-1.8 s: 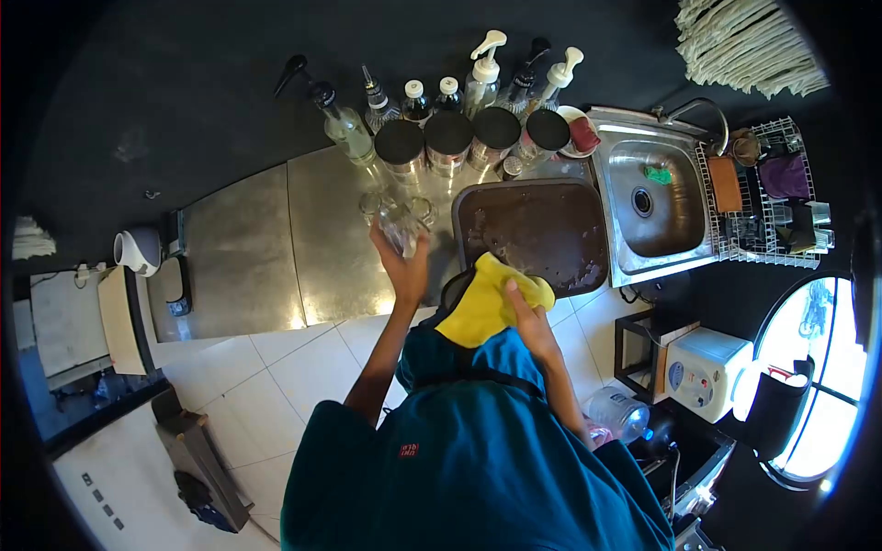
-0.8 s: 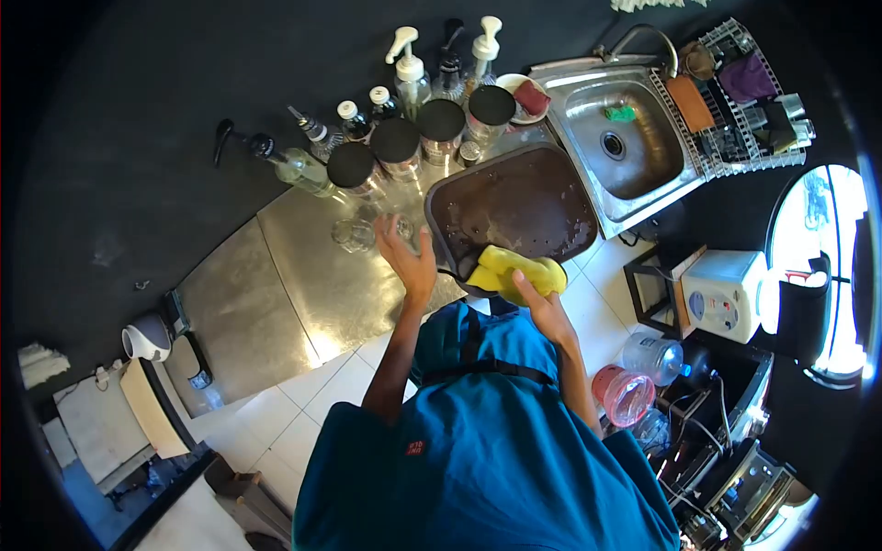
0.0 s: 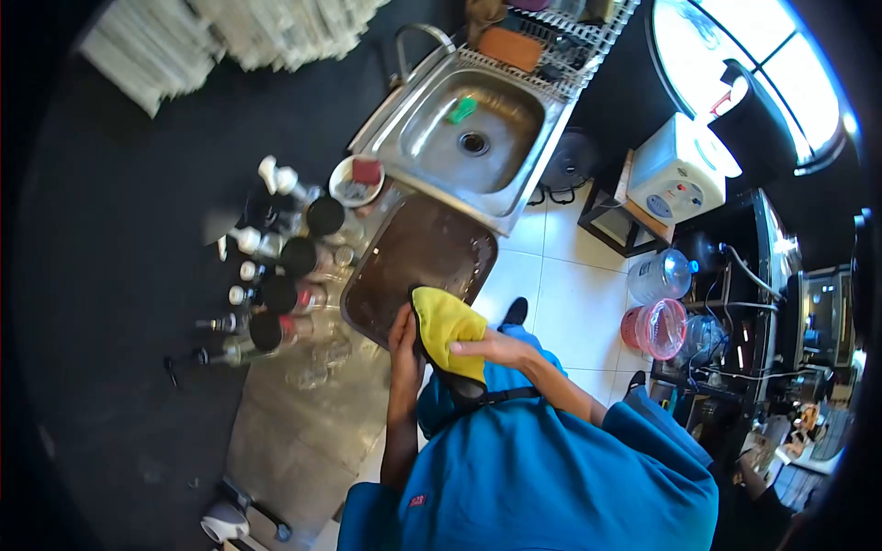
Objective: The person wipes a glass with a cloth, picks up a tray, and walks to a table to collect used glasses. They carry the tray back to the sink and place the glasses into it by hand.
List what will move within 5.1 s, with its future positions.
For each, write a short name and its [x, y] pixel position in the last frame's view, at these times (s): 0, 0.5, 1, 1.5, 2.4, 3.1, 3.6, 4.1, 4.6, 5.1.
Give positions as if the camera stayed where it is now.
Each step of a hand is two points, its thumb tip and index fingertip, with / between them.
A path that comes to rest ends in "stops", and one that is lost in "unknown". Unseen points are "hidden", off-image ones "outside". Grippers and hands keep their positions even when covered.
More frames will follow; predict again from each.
yellow and dark grey cloth: [449, 335] [676, 218] [748, 166] [770, 96] [833, 232] hidden hidden hidden hidden hidden
left hand: [412, 317]/[418, 301] [649, 249]/[643, 242] [709, 156]/[706, 154] [753, 68]/[754, 65] [785, 359]/[780, 372] [637, 550]/outside outside outside outside outside
right hand: [450, 347]/[435, 328] [668, 239]/[658, 226] [749, 195]/[747, 196] [803, 123]/[803, 125] [766, 381]/[767, 387] outside outside outside outside outside

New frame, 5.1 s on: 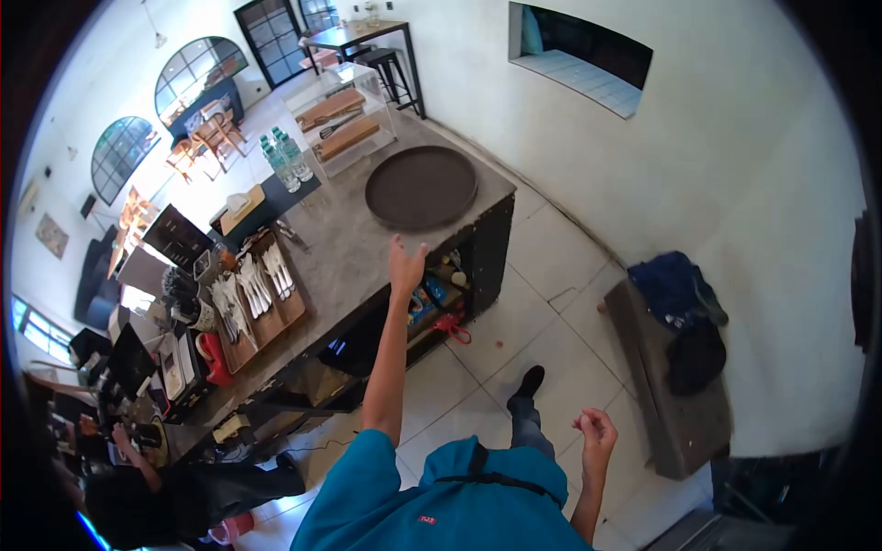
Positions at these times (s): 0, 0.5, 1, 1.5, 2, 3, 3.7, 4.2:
round dark brown serving tray: [420, 187] [427, 185] [517, 139] [528, 107] [438, 83] [338, 74] [304, 79] [336, 65]
left hand: [424, 247]/[398, 239] [419, 218]/[405, 220] [498, 153]/[485, 149] [497, 91]/[494, 97] [434, 73]/[425, 80] [321, 57]/[316, 62] [279, 64]/[279, 67] [305, 47]/[304, 48]
right hand: [587, 415]/[584, 410] [617, 200]/[613, 198] [565, 121]/[556, 127] [564, 90]/[557, 95] [462, 49]/[458, 53] [353, 41]/[355, 41] [312, 46]/[316, 45] [334, 39]/[341, 37]

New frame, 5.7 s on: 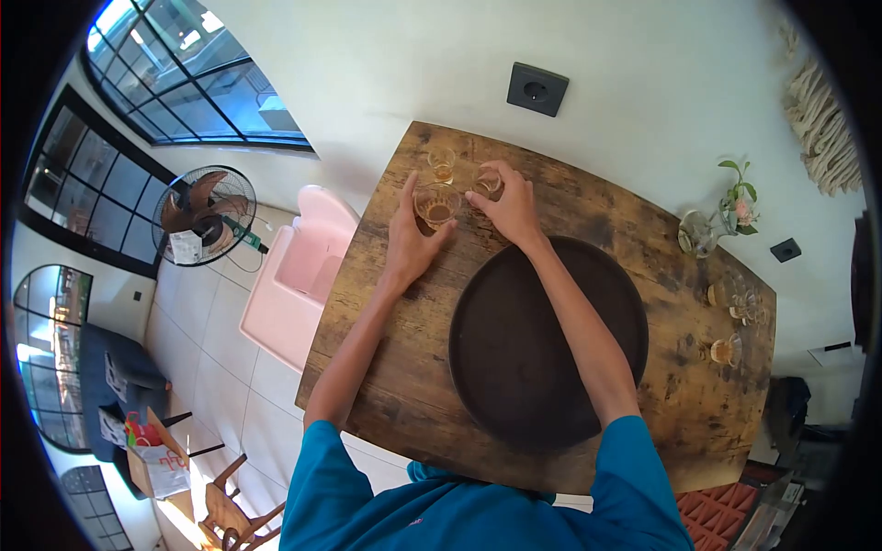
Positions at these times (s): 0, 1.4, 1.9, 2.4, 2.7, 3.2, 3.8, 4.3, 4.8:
ribbed glass with brown residue: [437, 208] [512, 321] stops
small shot glass: [487, 180] hidden [549, 283] stops
small shot glass: [442, 164] [450, 155] [595, 247] [582, 332] [595, 341] stops
ribbed glass with brown residue: [725, 351] [725, 351] [725, 351] [725, 351] [725, 351] [734, 354] [720, 394] [739, 407] [739, 407]
large smooth clear glass: [722, 292] [722, 292] [722, 292] [722, 292] [722, 292] [722, 292] [722, 292] [727, 295] [752, 334]
left hand: [458, 225]/[418, 175] [512, 347]/[497, 274] [521, 352]/[515, 281] [570, 384]/[581, 318] [599, 403]/[609, 343] [629, 423]/[636, 376] [633, 421]/[645, 364] [633, 422]/[641, 368] [639, 433]/[637, 398]
right hand: [472, 200]/[486, 173] [435, 174]/[441, 134] [606, 285]/[622, 238] [618, 382]/[650, 344] [640, 406]/[675, 361] [723, 356]/[745, 331] [696, 392]/[714, 351] [728, 302]/[749, 270] [749, 355]/[773, 314]

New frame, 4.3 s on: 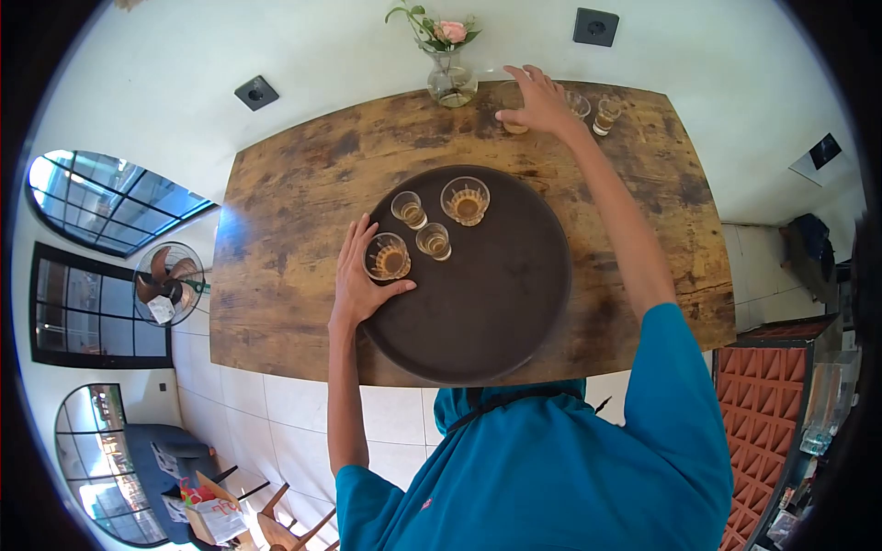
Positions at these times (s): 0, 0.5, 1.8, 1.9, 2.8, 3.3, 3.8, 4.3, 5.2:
round dark brown serving tray: [464, 273] [464, 273] [464, 273] [464, 273] [464, 273] [464, 273] [494, 268] [498, 266] [519, 291]
ribbed glass with brown residue: [386, 258] [386, 258] [386, 258] [386, 258] [386, 258] [386, 258] [430, 281] [437, 279] [455, 308]
small shot glass: [409, 209] [409, 209] [409, 209] [409, 209] [409, 209] [409, 209] [426, 226] [432, 224] [449, 243]
small shot glass: [434, 241] [434, 241] [434, 241] [434, 241] [434, 241] [434, 241] [462, 241] [466, 240] [494, 263]
ribbed glass with brown residue: [464, 201] [464, 201] [464, 201] [464, 201] [464, 201] [464, 201] [443, 183] [450, 186] [487, 200]
large smooth clear glass: [514, 110] [529, 116] [489, 232] [489, 232] [489, 232] [489, 232] [501, 234] [507, 234] [546, 259]
ribbed glass with pale residue: [577, 106] hidden [558, 113] [547, 128] [514, 185] [514, 185] [522, 187] [527, 189] [565, 206]
tall shot glass: [606, 114] [606, 114] [606, 114] [606, 114] [609, 114] [582, 146] [453, 301] [475, 294] [511, 326]
left hand: [415, 286]/[376, 225] [431, 296]/[379, 254] [429, 287]/[382, 245] [429, 288]/[383, 246] [429, 287]/[371, 247] [381, 281]/[355, 243] [369, 219]/[367, 205] [403, 185]/[398, 178] [429, 189]/[427, 184]
right hand: [502, 113]/[505, 68] [512, 136]/[519, 73] [562, 132]/[555, 94] [553, 147]/[542, 104] [597, 120]/[607, 97] [578, 158]/[583, 114] [454, 317]/[451, 282] [490, 309]/[517, 284] [600, 329]/[611, 327]

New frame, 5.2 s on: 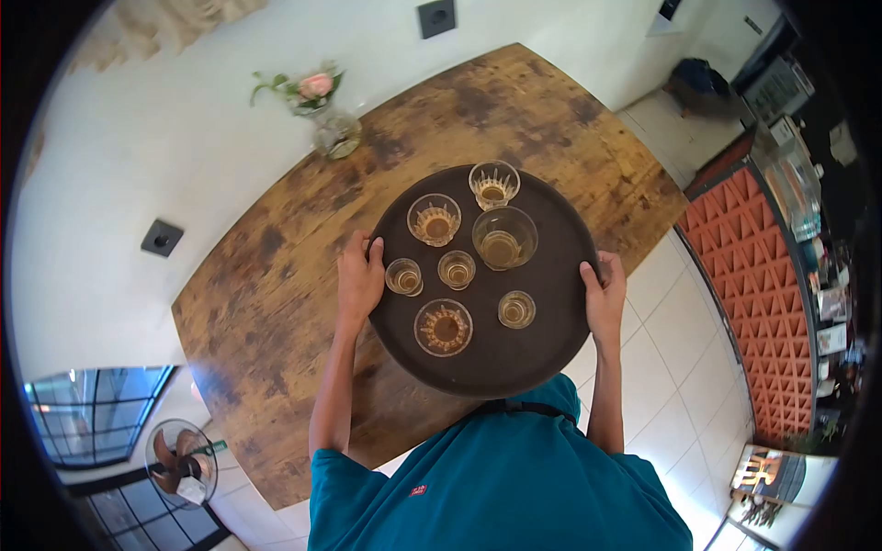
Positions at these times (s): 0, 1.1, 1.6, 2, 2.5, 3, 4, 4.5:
round dark brown serving tray: [482, 280] [704, 237] [714, 152] [717, 121] [734, 92] [743, 76] [769, 93] [792, 125]
ribbed glass with brown residue: [442, 328] [727, 252] [737, 149] [733, 112] [749, 85] [750, 63] [773, 81] [793, 110]
small shot glass: [404, 277] [724, 208] [728, 119] [724, 89] [739, 65] [745, 50] [771, 73] [793, 107]
small shot glass: [456, 270] [711, 225] [719, 138] [721, 107] [738, 82] [745, 65] [770, 84] [795, 117]
ribbed glass with brown residue: [434, 220] [713, 185] [714, 108] [717, 85] [732, 64] [743, 53] [771, 77] [797, 114]
large smooth clear glass: [504, 238] [727, 221] [727, 135] [730, 109] [745, 86] [753, 73] [776, 91] [801, 125]
ribbed glass with pale residue: [493, 186] [726, 181] [719, 108] [723, 90] [738, 70] [751, 64] [777, 87] [804, 125]
tall shot glass: [517, 310] [765, 247] [761, 144] [753, 112] [765, 85] [766, 69] [784, 87] [801, 117]
left hand: [378, 239]/[371, 236] [710, 177]/[703, 175] [714, 104]/[705, 102] [719, 78]/[712, 77] [735, 53]/[728, 52] [743, 44]/[739, 43] [770, 69]/[768, 70] [795, 104]/[794, 106]
right hand: [586, 266]/[593, 258] [772, 245]/[772, 237] [766, 147]/[762, 144] [759, 121]/[757, 121] [767, 93]/[766, 94] [773, 85]/[773, 88] [789, 100]/[791, 105] [807, 130]/[809, 136]

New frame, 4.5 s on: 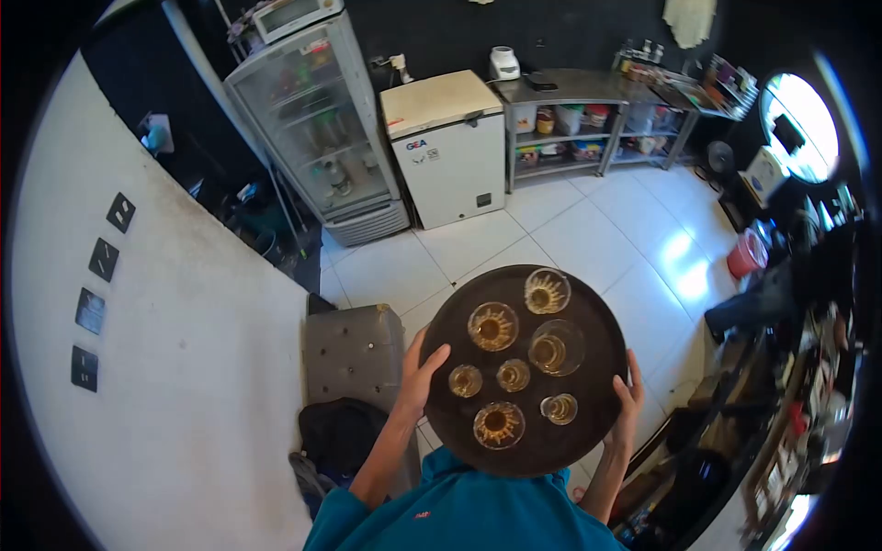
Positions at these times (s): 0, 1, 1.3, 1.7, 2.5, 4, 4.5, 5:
round dark brown serving tray: [524, 369] [613, 111] [650, 109] [678, 98] [704, 95] [692, 98] [692, 101] [689, 109]
ribbed glass with brown residue: [499, 426] [604, 123] [642, 116] [675, 103] [699, 96] [698, 104] [699, 108] [696, 116]
small shot glass: [466, 380] [585, 107] [630, 104] [662, 93] [692, 89] [688, 99] [690, 103] [688, 110]
small shot glass: [513, 375] [607, 112] [648, 109] [676, 98] [702, 94] [692, 99] [692, 103] [688, 110]
ribbed glass with brown residue: [492, 326] [595, 95] [642, 97] [668, 88] [699, 88] [683, 92] [683, 97] [679, 102]
large smooth clear glass: [555, 347] [627, 109] [665, 109] [688, 97] [712, 96] [692, 95] [690, 99] [685, 106]
ribbed glass with pale residue: [547, 292] [620, 90] [662, 96] [683, 86] [711, 90] [684, 87] [681, 91] [676, 97]
tall shot glass: [560, 409] [634, 125] [665, 120] [692, 107] [712, 101] [701, 102] [700, 106] [702, 99]
left hand: [446, 348]/[444, 325] [576, 91]/[571, 93] [627, 87]/[624, 88] [659, 82]/[654, 82] [687, 80]/[687, 84] [680, 92]/[677, 94] [681, 99]/[679, 101] [681, 102]/[678, 104]
right hand: [617, 378]/[628, 349] [661, 125]/[663, 130] [689, 129]/[692, 135] [709, 112]/[711, 116] [726, 106]/[729, 111] [702, 96]/[701, 100] [699, 98]/[697, 100] [705, 102]/[701, 96]

